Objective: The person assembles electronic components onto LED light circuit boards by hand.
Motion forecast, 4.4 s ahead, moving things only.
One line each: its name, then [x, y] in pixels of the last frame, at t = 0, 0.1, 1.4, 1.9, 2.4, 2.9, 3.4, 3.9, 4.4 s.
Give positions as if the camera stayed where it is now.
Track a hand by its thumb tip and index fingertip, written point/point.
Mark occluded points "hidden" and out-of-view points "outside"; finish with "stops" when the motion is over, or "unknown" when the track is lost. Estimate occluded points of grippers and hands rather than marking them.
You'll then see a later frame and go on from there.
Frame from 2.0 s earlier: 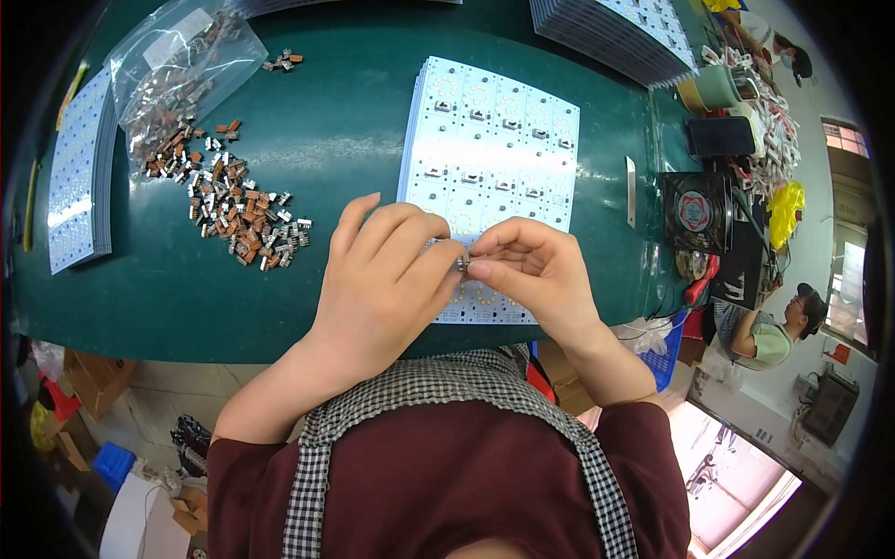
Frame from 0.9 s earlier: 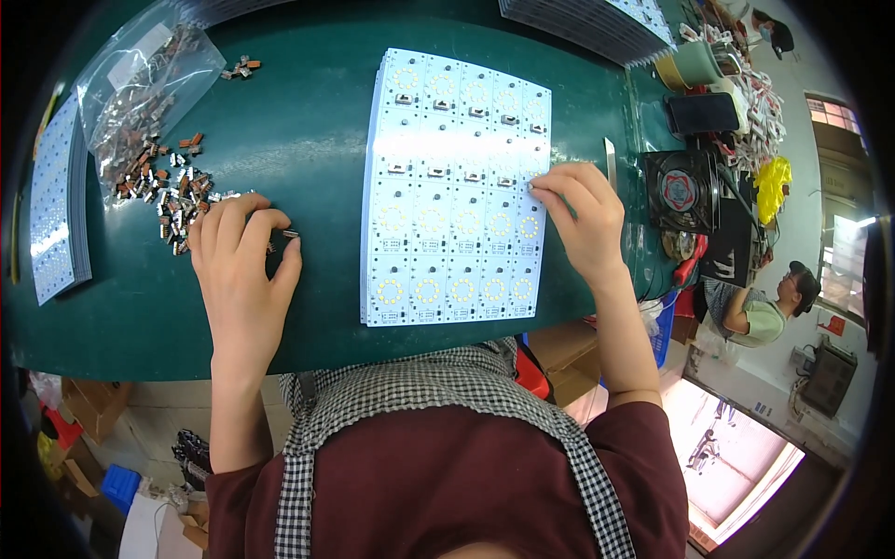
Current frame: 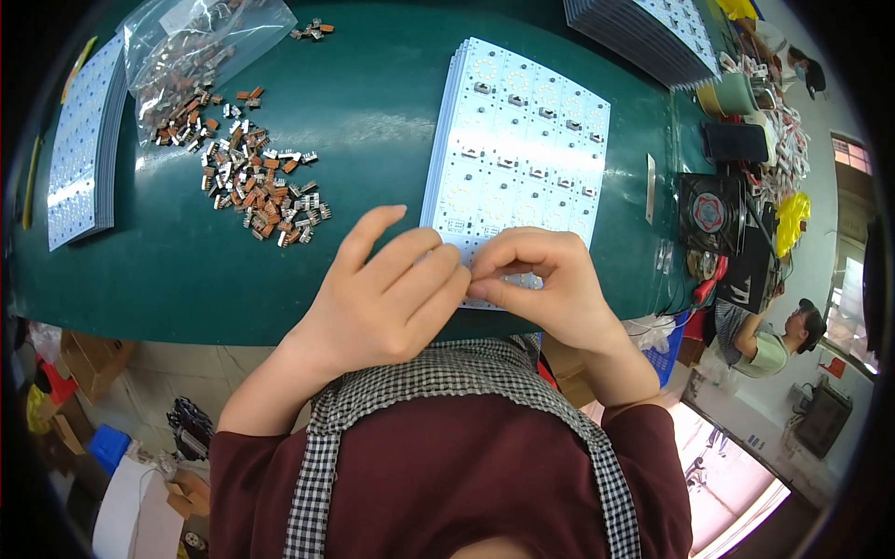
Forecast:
small slide switch: [468, 277] [471, 239] [457, 224] stops
small slide switch: hidden hidden hidden [391, 303] [392, 290] [393, 276] [439, 266] [470, 293] [526, 235]
left hand: [450, 293]/[452, 266] [409, 261]/[407, 222] [455, 275]/[470, 242] [413, 320]/[400, 272] [395, 309]/[388, 291] [404, 283]/[398, 269] [432, 277]/[437, 241] [455, 297]/[460, 258] [316, 226]/[313, 201]
right hand: [477, 286]/[473, 277] [482, 256]/[477, 244] [469, 266]/[451, 245] [511, 239]/[511, 222] [503, 236]/[504, 214] [505, 231]/[503, 220] [511, 243]/[502, 229] [485, 296]/[471, 278] [533, 241]/[536, 231]

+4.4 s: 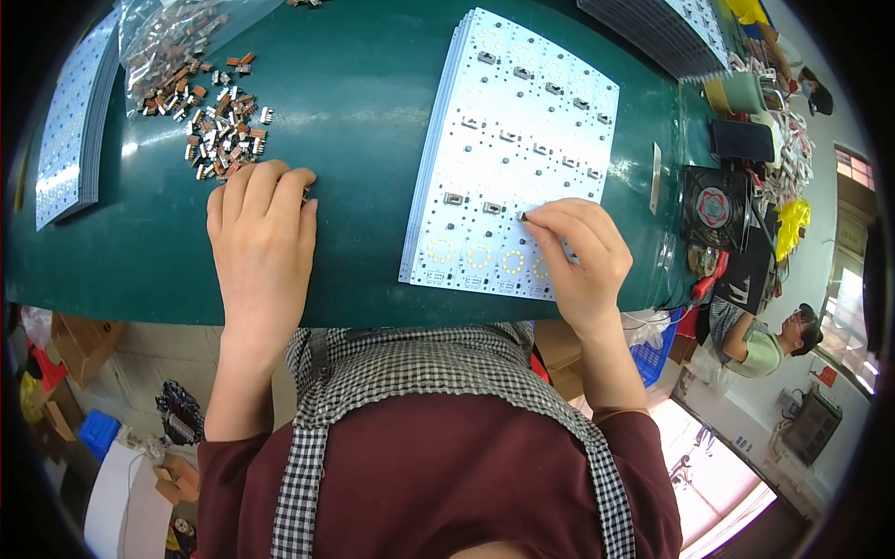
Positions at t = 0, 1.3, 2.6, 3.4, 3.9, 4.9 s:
small slide switch: hidden [474, 281] [550, 226] stops
small slide switch: hidden hidden hidden hidden [490, 316] [573, 233]
left hand: [303, 201]/[301, 174] [468, 293]/[470, 271] [329, 194]/[328, 177] [317, 203]/[302, 182] [467, 328]/[470, 314] [368, 222]/[367, 208]
right hand: [533, 224]/[537, 213] [486, 279]/[471, 259] [558, 235]/[563, 226] [551, 250]/[553, 227] [489, 328]/[479, 298] [580, 240]/[584, 226]

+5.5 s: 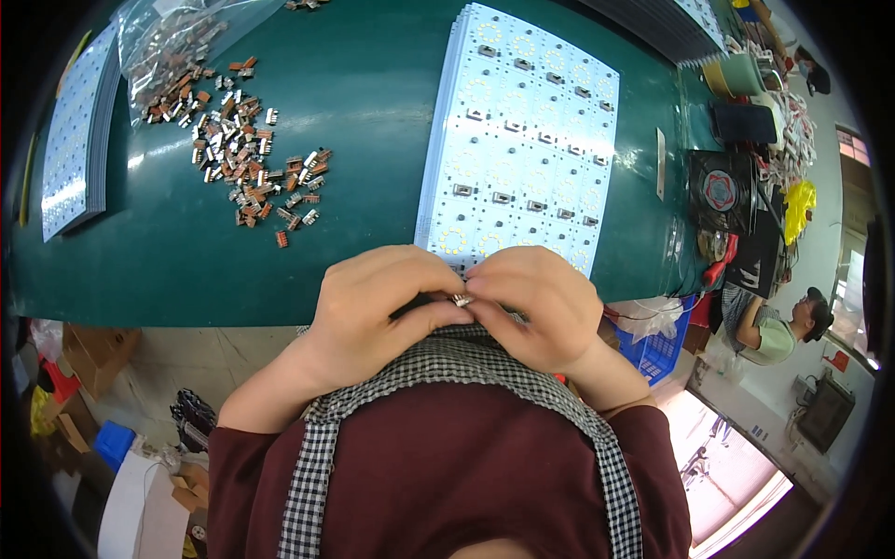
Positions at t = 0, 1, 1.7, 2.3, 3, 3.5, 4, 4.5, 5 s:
small slide switch: [461, 298] [448, 269] stops
small slide switch: hidden [361, 191] [478, 306] [486, 271] stops
small slide switch: hidden hidden hidden [376, 225] [441, 247] [440, 241] [485, 287] [527, 273] [516, 271]
left hand: [458, 312]/[451, 284] [343, 198]/[337, 184] [453, 306]/[456, 282] [369, 240]/[366, 212] [425, 260]/[441, 234] [432, 254]/[439, 229] [462, 297]/[474, 273] [317, 190]/[303, 160] [329, 197]/[324, 177]
right hand: [471, 297]/[470, 274] [468, 272]/[453, 247] [483, 320]/[482, 298] [505, 279]/[497, 267] [507, 292]/[497, 267] [502, 279]/[492, 259] [496, 300]/[494, 271] [538, 277]/[538, 271] [530, 279]/[527, 271]

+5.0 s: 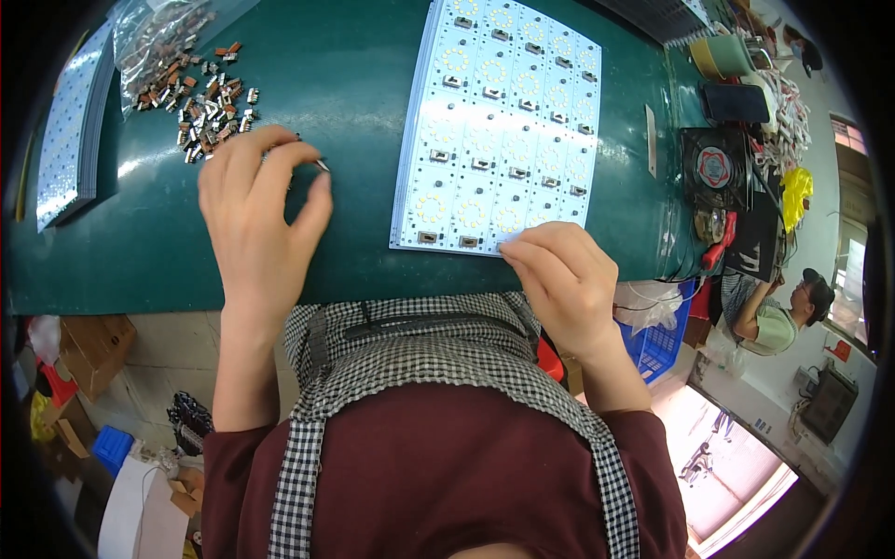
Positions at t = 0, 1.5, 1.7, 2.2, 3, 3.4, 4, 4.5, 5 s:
small slide switch: [322, 165] [543, 254] [532, 251] stops
small slide switch: hidden hidden hidden [288, 138] [512, 265] [543, 347] [559, 252] stops
left hand: [310, 174]/[304, 151] [357, 171]/[348, 117] [288, 153]/[280, 123] [288, 144]/[290, 123] [483, 273]/[526, 237] [522, 366]/[557, 283] [479, 193]/[478, 102] [452, 106]/[459, 49] outside
right hand: [519, 255]/[514, 245] [543, 265]/[549, 252] [546, 256]/[546, 246] [545, 259]/[546, 248] [527, 275]/[524, 251] [532, 347]/[538, 341] [570, 265]/[566, 249] [567, 266]/[589, 222] [544, 264]/[566, 238]

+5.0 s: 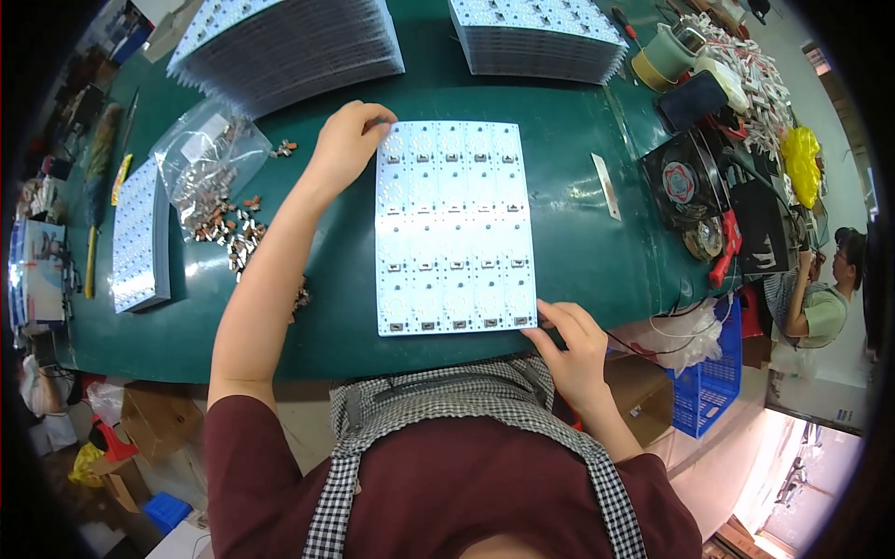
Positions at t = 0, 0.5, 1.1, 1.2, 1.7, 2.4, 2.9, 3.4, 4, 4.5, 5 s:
pale blue LED circuit board panel: [454, 219] [497, 204] outside outside outside [524, 1] stops
small slide switch: hidden hidden hidden hidden hidden hidden hidden hidden [335, 262] [360, 235] [367, 240]
left hand: [384, 128]/[387, 121] [381, 109]/[387, 110] outside outside [447, 15]/[436, 4] outside/[406, 6] outside/[435, 9] [305, 203]/[307, 183] [336, 268]/[323, 254] [374, 248]/[355, 230] [363, 251]/[348, 236]
right hand: [526, 330]/[539, 303] [609, 295]/[613, 261] outside outside outside outside outside/[575, 4] [514, 120]/[509, 107] [435, 158]/[434, 122] [371, 229]/[371, 227] [375, 233]/[373, 235]

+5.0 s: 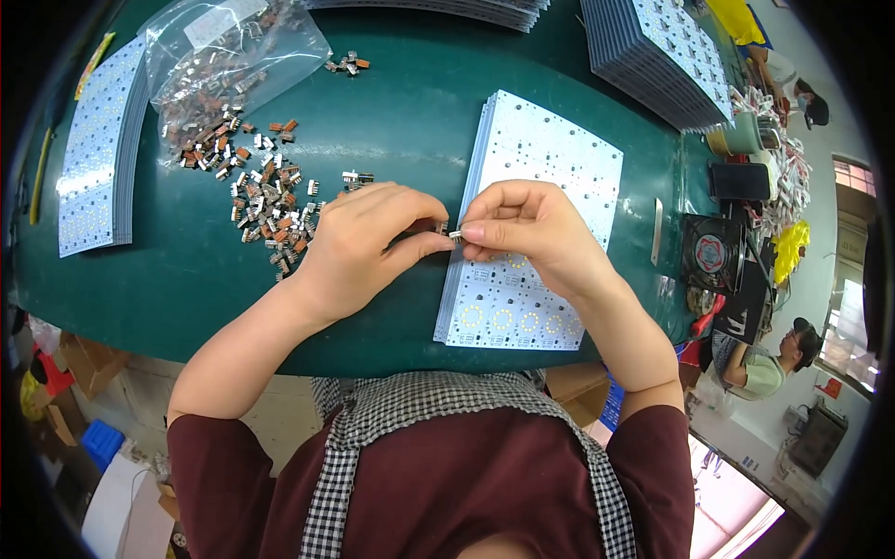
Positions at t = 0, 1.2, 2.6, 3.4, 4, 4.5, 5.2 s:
small slide switch: [454, 233] [512, 146] stops
small slide switch: [439, 228] hidden [448, 226] [542, 153] stops
small slide switch: hidden hidden hidden hidden [428, 211] [448, 258] [568, 162]
left hand: [441, 241]/[432, 221] [435, 235]/[440, 223] [442, 241]/[461, 155] [372, 191]/[375, 178] [430, 226]/[434, 185] [460, 282]/[461, 223] [398, 209]/[403, 191]
right hand: [470, 229]/[455, 223] [523, 150]/[523, 139] [464, 232]/[452, 212] [554, 160]/[553, 148] [521, 165]/[518, 143] [470, 266]/[460, 252] [574, 171]/[571, 160]

